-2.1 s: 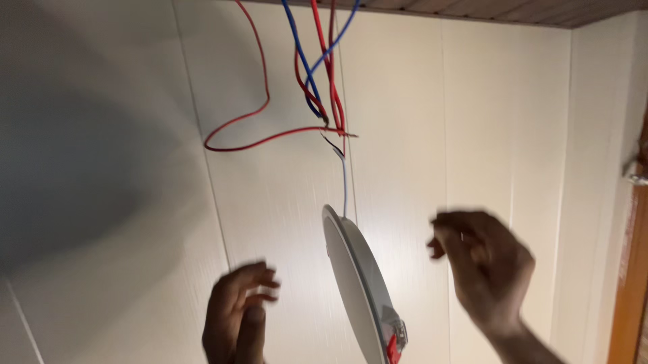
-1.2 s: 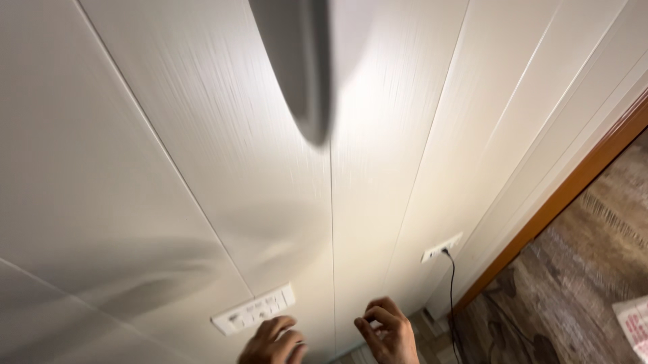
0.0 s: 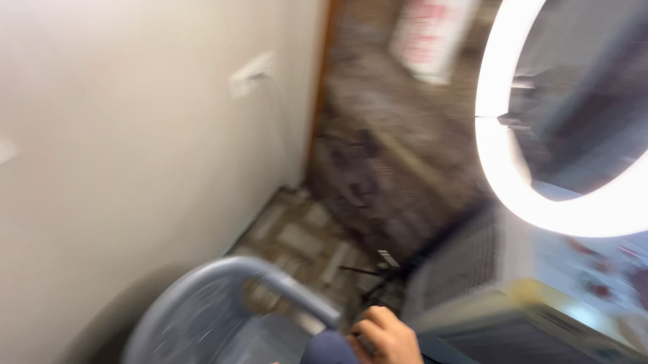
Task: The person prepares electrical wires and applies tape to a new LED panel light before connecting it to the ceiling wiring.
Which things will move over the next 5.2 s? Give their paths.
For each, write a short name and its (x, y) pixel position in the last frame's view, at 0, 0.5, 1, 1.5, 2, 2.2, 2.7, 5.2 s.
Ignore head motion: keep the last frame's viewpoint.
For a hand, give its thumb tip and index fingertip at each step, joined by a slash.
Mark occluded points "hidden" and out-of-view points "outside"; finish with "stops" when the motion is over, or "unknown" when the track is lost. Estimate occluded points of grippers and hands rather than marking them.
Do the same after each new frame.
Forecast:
red electrical tape roll: hidden (565, 290) (541, 279) (558, 274) (569, 276) (562, 275) (521, 289) hidden
left hand: outside/(310, 362) outside/(388, 359) (485, 311)/(490, 298) (523, 288)/(527, 277) (519, 289)/(527, 282) (516, 292)/(524, 282) (460, 288)/(463, 290) outside
right hand: (351, 336)/(357, 325) (475, 334)/(478, 325) (515, 297)/(519, 284) (529, 298)/(534, 290) (531, 304)/(538, 294) (522, 305)/(527, 296) (505, 305)/(500, 308) outside

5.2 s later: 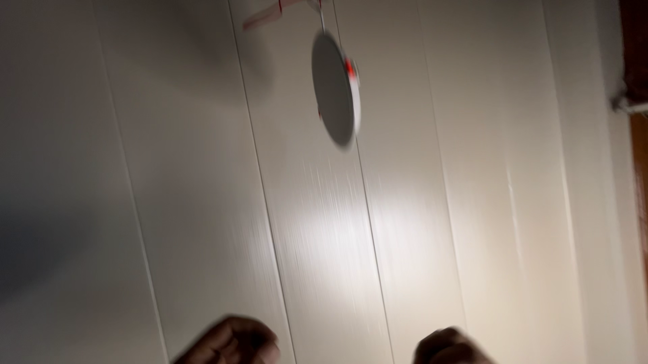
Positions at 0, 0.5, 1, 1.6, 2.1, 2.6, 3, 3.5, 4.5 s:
red electrical tape roll: hidden (440, 180) (358, 116) (357, 122) (369, 121) (372, 122) (371, 127) stops
round white LED panel light: (335, 89) (335, 89) (335, 89) (366, 160) (393, 156) (404, 157) (396, 160) stops
bunch of red and blue wires: (289, 8) (289, 8) (289, 8) (289, 8) (356, 45) (356, 55) (356, 63) (353, 70) (354, 75)
left hand: (264, 336)/(253, 327) (291, 159)/(285, 146) (320, 111)/(323, 118) (333, 101)/(332, 82) (349, 92)/(349, 83) (353, 100)/(356, 98) (361, 105)/(357, 116) (361, 114)/(357, 120) (366, 138)/(362, 129)
right hand: (433, 343)/(432, 351) (444, 183)/(438, 186) (367, 120)/(360, 119) (363, 123)/(358, 127) (376, 122)/(372, 127) (379, 123)/(376, 125) (379, 127)/(374, 130) stops

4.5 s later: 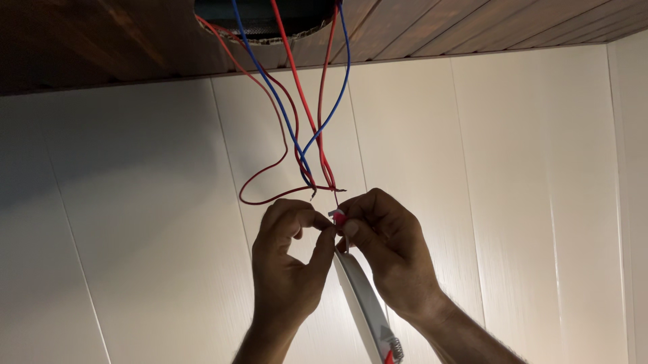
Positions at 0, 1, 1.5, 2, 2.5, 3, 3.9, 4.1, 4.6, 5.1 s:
red electrical tape roll: (340, 218) (332, 225) (327, 218) (309, 218) (357, 205) (370, 209) (380, 197) (376, 195) (366, 189) (366, 181)
round white LED panel light: (364, 308) (354, 311) (347, 311) (318, 313) (336, 310) (332, 307) (347, 300) (360, 292) (322, 287) (323, 276)
bunch of red and blue wires: (308, 142) (299, 133) (288, 121) (290, 137) (286, 139) (285, 138) (300, 131) (301, 127) (302, 120) (298, 112)
left hand: (331, 230)/(320, 224) (318, 192)/(328, 172) (317, 175)/(318, 174) (319, 191)/(323, 184) (316, 200)/(318, 188) (312, 193)/(318, 179) (331, 188)/(331, 189) (315, 187)/(319, 188) (320, 183)/(303, 174) (313, 172)/(317, 157)
right hand: (349, 222)/(340, 221) (343, 228)/(336, 229) (337, 224)/(333, 222) (318, 226)/(314, 222) (355, 211)/(350, 212) (328, 205)/(330, 190) (342, 182)/(347, 190) (345, 177)/(350, 184) (339, 173)/(337, 172) (337, 170)/(336, 170)

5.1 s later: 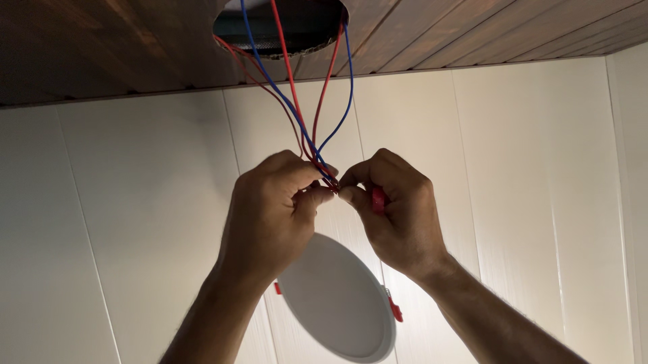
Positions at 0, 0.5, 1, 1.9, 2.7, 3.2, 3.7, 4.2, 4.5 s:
red electrical tape roll: (378, 200) (383, 197) (396, 190) (376, 178) (374, 179) (387, 187) (384, 178) (377, 193) (360, 177)
round white LED panel light: (336, 297) (347, 292) (335, 303) (351, 305) (362, 300) (354, 294) (356, 288) (349, 299) (356, 299)
bunch of red and blue wires: (309, 131) (297, 124) (296, 131) (302, 133) (307, 129) (309, 128) (304, 126) stops
left hand: (325, 191)/(329, 177) (329, 187)/(330, 176) (327, 181)/(333, 183) (338, 186)/(343, 187) (348, 182)/(348, 184) (347, 189)/(342, 168) (338, 178)/(341, 169) (348, 181)/(341, 172) (346, 182)/(345, 172)
right hand: (348, 189)/(347, 189) (350, 190)/(351, 193) (362, 214)/(366, 174) (368, 186)/(356, 190) (357, 180)/(353, 198) (360, 178)/(354, 188) (361, 171)/(353, 189) (374, 176)/(362, 169) (360, 175)/(355, 169)

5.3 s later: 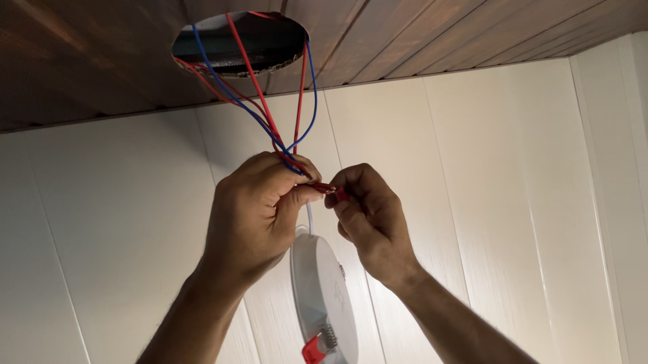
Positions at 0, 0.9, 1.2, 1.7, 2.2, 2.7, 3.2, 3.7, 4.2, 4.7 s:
red electrical tape roll: (341, 194) (326, 189) (327, 192) (331, 191) (335, 208) (346, 212) (341, 171) (331, 187) (345, 188) (337, 212)
round white LED panel light: (323, 300) (324, 302) (319, 307) (333, 307) (345, 309) (342, 303) (332, 316) (345, 309) (310, 313) (343, 306)
bunch of red and blue wires: (280, 131) (274, 136) (263, 129) (270, 138) (267, 144) (267, 145) (273, 141) (265, 135) (262, 136) (249, 134)
left hand: (319, 184)/(316, 183) (319, 189)/(315, 184) (322, 190)/(276, 166) (320, 190)/(315, 179) (321, 186)/(318, 182) (309, 188)/(313, 183) (322, 195)/(321, 198) (324, 189)/(319, 170) (311, 189)/(311, 189) (303, 184)/(297, 179)
right hand: (343, 203)/(336, 191) (329, 188)/(326, 182) (329, 191)/(325, 182) (333, 192)/(327, 184) (337, 217)/(330, 188) (357, 219)/(347, 231) (356, 174)/(338, 181) (340, 207)/(325, 201) (362, 202)/(343, 196) (340, 220)/(334, 223)

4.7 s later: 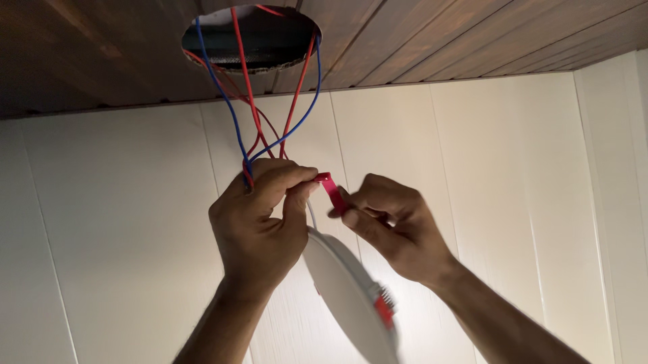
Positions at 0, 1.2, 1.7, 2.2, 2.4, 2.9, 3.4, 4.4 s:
red electrical tape roll: (342, 206) (330, 207) (330, 152) (333, 173) (331, 175) (327, 174) (324, 164) (320, 155)
round white LED panel light: (351, 294) (315, 296) (345, 302) (354, 301) (344, 305) (328, 283) (332, 275) (314, 275)
bunch of red and blue wires: (262, 126) (263, 129) (268, 128) (270, 127) (270, 125) (267, 116) (259, 113) (256, 114)
left hand: (312, 177)/(308, 172) (312, 185)/(310, 180) (332, 187)/(300, 170) (328, 182)/(312, 174) (323, 192)/(314, 169) (317, 196)/(307, 176) (317, 184)/(299, 177) (310, 169)/(297, 177)
right hand: (346, 214)/(339, 217) (330, 232)/(330, 218) (351, 153)/(331, 160) (347, 185)/(337, 197) (335, 190)/(326, 193) (330, 184)/(324, 188) (326, 173)/(321, 177) (328, 166)/(329, 169)

